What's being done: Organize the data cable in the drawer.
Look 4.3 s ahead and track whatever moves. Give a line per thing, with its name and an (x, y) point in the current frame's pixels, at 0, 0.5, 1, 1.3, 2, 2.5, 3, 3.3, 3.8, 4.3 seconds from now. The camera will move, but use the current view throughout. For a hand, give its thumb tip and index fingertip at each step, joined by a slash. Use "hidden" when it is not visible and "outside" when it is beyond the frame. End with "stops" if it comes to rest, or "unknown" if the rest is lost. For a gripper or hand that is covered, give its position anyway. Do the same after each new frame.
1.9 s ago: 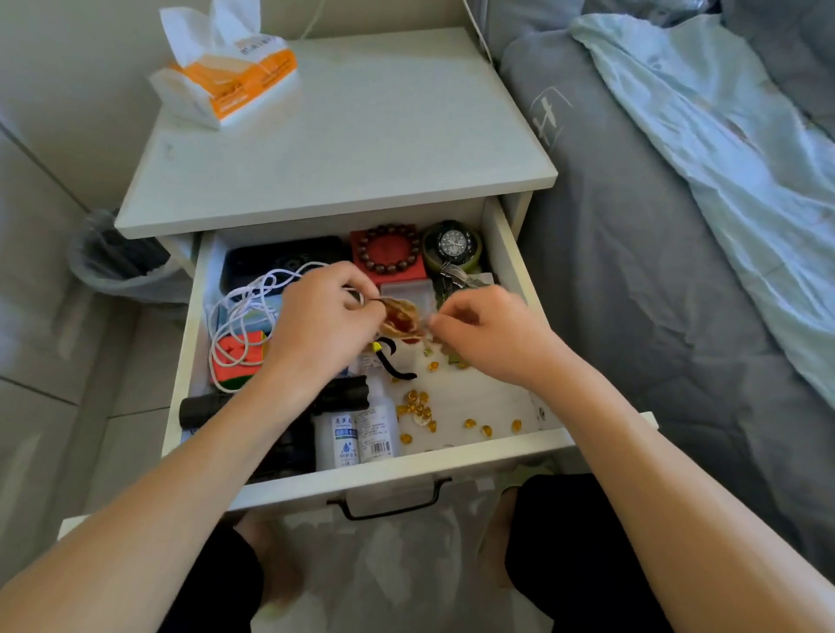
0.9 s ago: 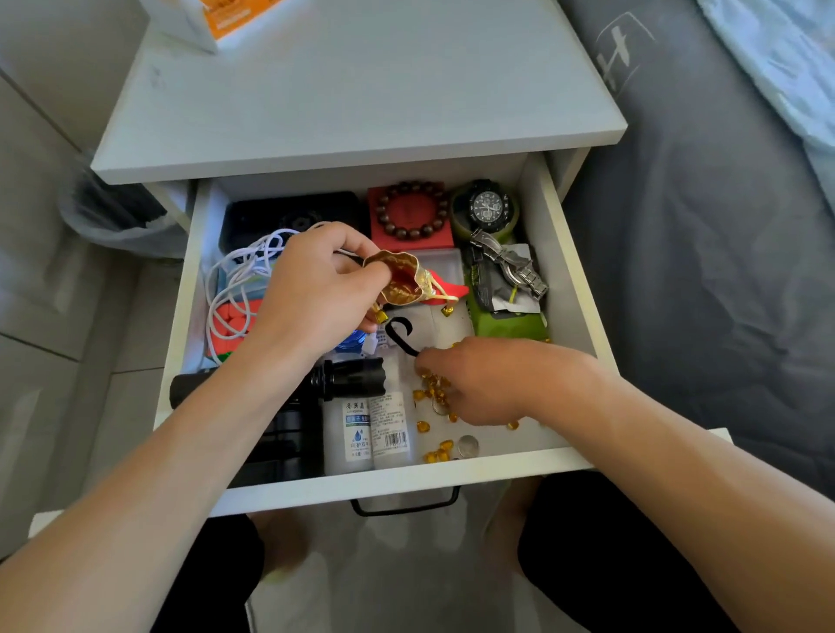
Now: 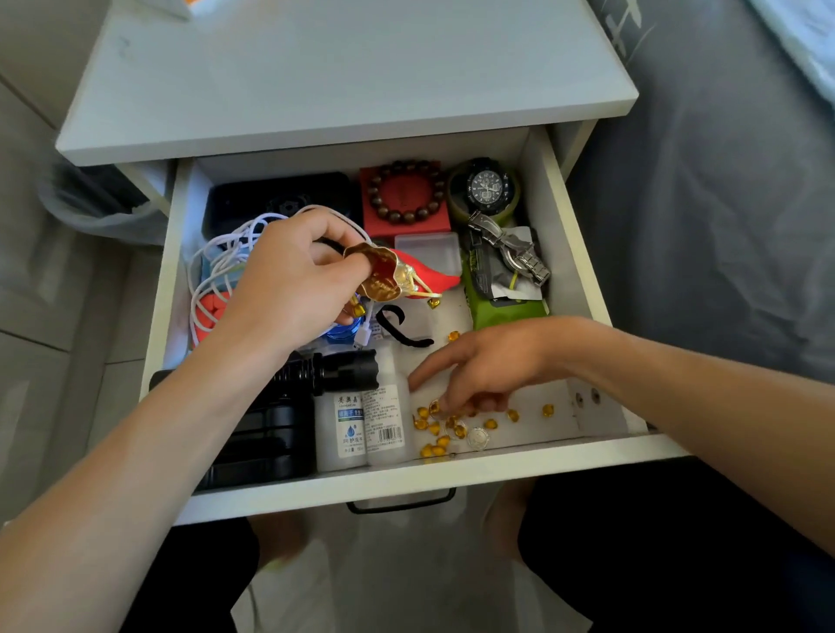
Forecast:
red and gold drawstring pouch: (395, 274) (406, 279) (416, 290) (418, 291) (428, 287) (427, 286) (455, 305) (448, 306) (456, 311) (436, 308)
bunch of small golden beads: (441, 428) (437, 438) (451, 443) (458, 443) (486, 435) stops
left hand: (375, 251)/(371, 248) (388, 258)/(382, 255) (391, 265)/(394, 264) (392, 267)/(394, 265) (403, 263)/(406, 261) (402, 262)/(403, 261) (430, 280)/(436, 280) (426, 278)/(429, 278) (429, 285)/(435, 284) (414, 279)/(420, 275)
right hand: (442, 403)/(404, 386) (456, 429)/(415, 439) (455, 419)/(418, 434) (458, 423)/(433, 447) (451, 382)/(448, 389) (447, 406)/(441, 371) (519, 365)/(523, 350) (509, 382)/(524, 328) (526, 355)/(516, 316) (492, 379)/(452, 358)

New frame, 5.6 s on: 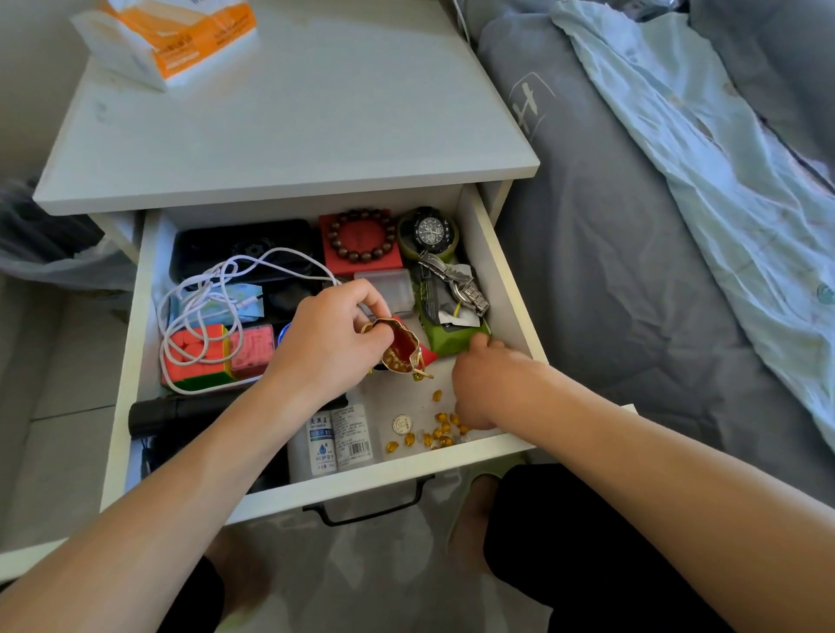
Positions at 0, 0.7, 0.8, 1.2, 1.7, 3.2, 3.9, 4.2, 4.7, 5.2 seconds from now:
red and gold drawstring pouch: (403, 347) (403, 345) (408, 345) (390, 326) (386, 327) (409, 346) (417, 358) (416, 359) (410, 356) (403, 326)
bunch of small golden beads: (442, 429) (442, 429) (442, 429) (439, 438) (482, 433) hidden hidden hidden hidden hidden
left hand: (385, 325)/(392, 323) (387, 323)/(392, 321) (390, 323)/(396, 323) (371, 306)/(374, 303) (365, 308)/(371, 305) (391, 328)/(398, 324) (400, 337)/(407, 334) (399, 337)/(408, 335) (393, 335)/(397, 337) (382, 325)/(383, 329)
right hand: (471, 398)/(469, 362) (466, 396)/(468, 373) (466, 406)/(460, 366) (417, 415)/(394, 408) (419, 449)/(418, 467) (457, 438)/(447, 449) (493, 420)/(500, 417) (476, 427)/(493, 431) (438, 440)/(470, 448) (428, 333)/(457, 353)

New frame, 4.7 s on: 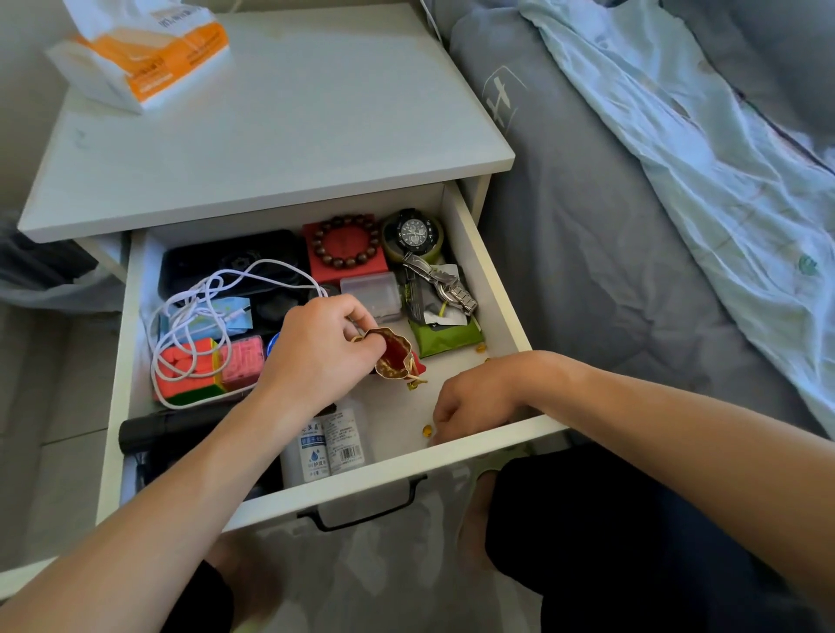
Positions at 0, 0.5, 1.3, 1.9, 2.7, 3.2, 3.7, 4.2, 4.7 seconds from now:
red and gold drawstring pouch: (395, 356) (386, 327) (389, 340) (397, 344) (409, 344) (409, 348) (414, 349) (411, 354) (410, 355)
bunch of small golden beads: hidden hidden (443, 320) (425, 337) hidden hidden hidden hidden hidden
left hand: (377, 337)/(381, 338) (365, 328)/(366, 331) (375, 315)/(379, 335) (389, 327)/(395, 344) (398, 331)/(403, 346) (391, 330)/(395, 346) stops
right hand: (430, 438)/(462, 444) (412, 332)/(441, 350) (428, 290)/(405, 305) (415, 296)/(408, 310) (433, 319)/(415, 331) (468, 373)/(455, 358) (468, 421)/(487, 412) (471, 427)/(489, 425) (469, 426)/(488, 421)

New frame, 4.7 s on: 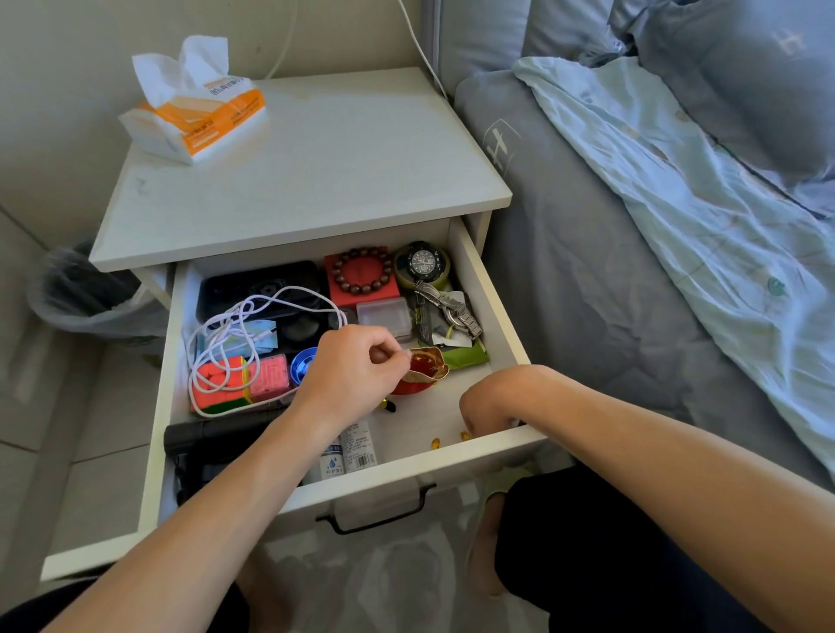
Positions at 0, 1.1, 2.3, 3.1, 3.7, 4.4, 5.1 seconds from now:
right hand: (475, 439)/(493, 435) (420, 349)/(415, 352) (477, 441)/(494, 431) (494, 427)/(502, 428) (462, 448)/(483, 450) (440, 325)/(429, 339) (435, 310)/(431, 350)

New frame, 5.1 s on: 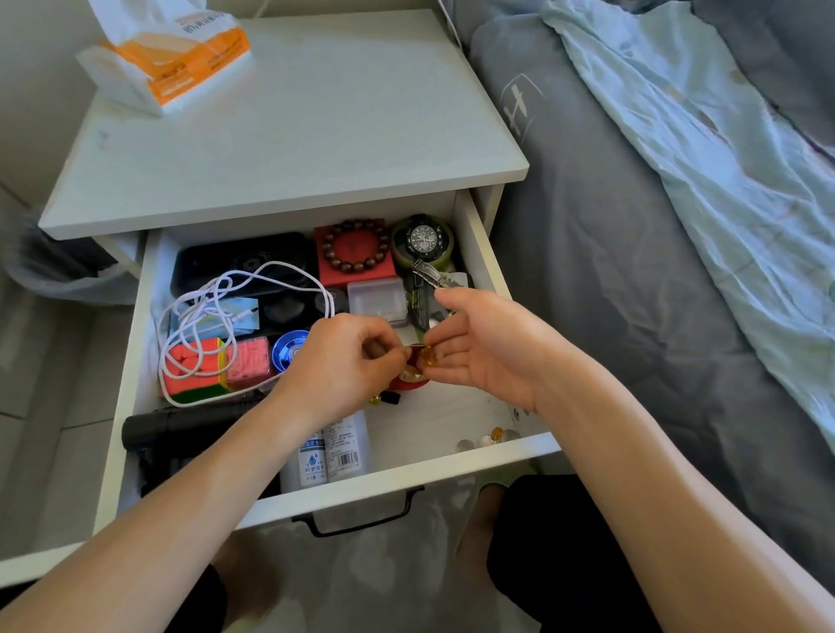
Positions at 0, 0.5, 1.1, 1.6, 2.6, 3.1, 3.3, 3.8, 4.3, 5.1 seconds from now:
red and gold drawstring pouch: (410, 369) (422, 364) (425, 370) (427, 375) (421, 374) stops
small silver coin: (466, 445) (466, 445) (466, 445) (466, 445) (466, 445) (460, 440) (446, 406) (444, 403) hidden hidden
small silver coin: (487, 441) (487, 441) (487, 441) (487, 441) (487, 441) (487, 441) (487, 441) (487, 441) (487, 441) (470, 406)
right hand: (431, 300)/(426, 342) (464, 333)/(455, 345) (483, 440)/(475, 414) (490, 422)/(472, 405) (451, 373)/(451, 372) (459, 446)/(466, 413) (444, 404)/(452, 390) (446, 413)/(451, 394) (429, 351)/(422, 358) (466, 400)/(457, 382)

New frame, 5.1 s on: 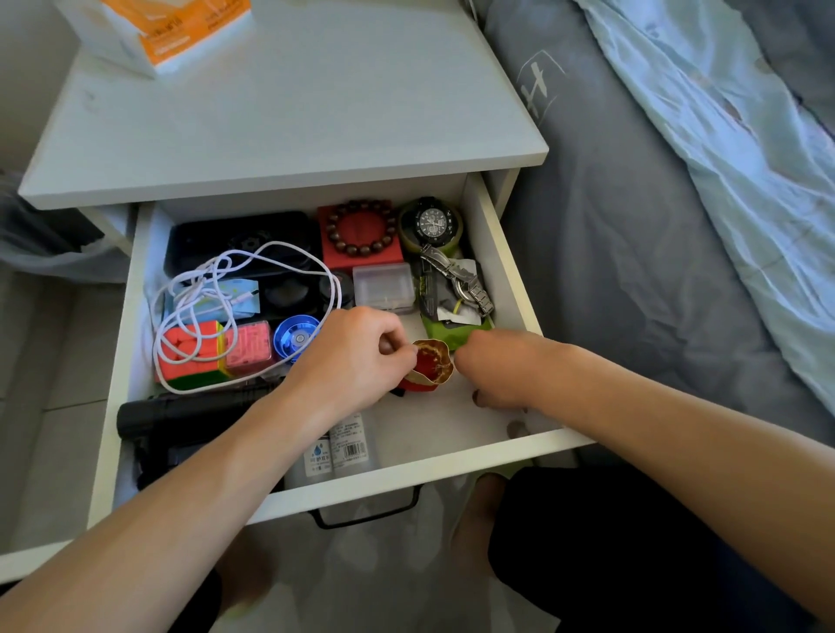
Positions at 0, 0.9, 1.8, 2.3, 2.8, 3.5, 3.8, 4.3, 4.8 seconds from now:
small silver coin: (517, 429) (517, 429) (515, 427) (514, 425) (493, 401) hidden hidden hidden hidden
left hand: (412, 346)/(411, 361) (408, 347)/(408, 360) (407, 346)/(406, 359) (408, 347)/(408, 360) (411, 349)/(409, 362) (402, 343)/(406, 355) (407, 343)/(407, 357) (404, 345)/(402, 359) (405, 330)/(404, 347)
right hand: (474, 391)/(464, 373) (473, 370)/(461, 361) (503, 407)/(484, 394) (508, 422)/(491, 393) (486, 392)/(476, 372) (439, 328)/(429, 331) (476, 385)/(465, 364) (467, 353)/(459, 345) (441, 350)/(425, 304)

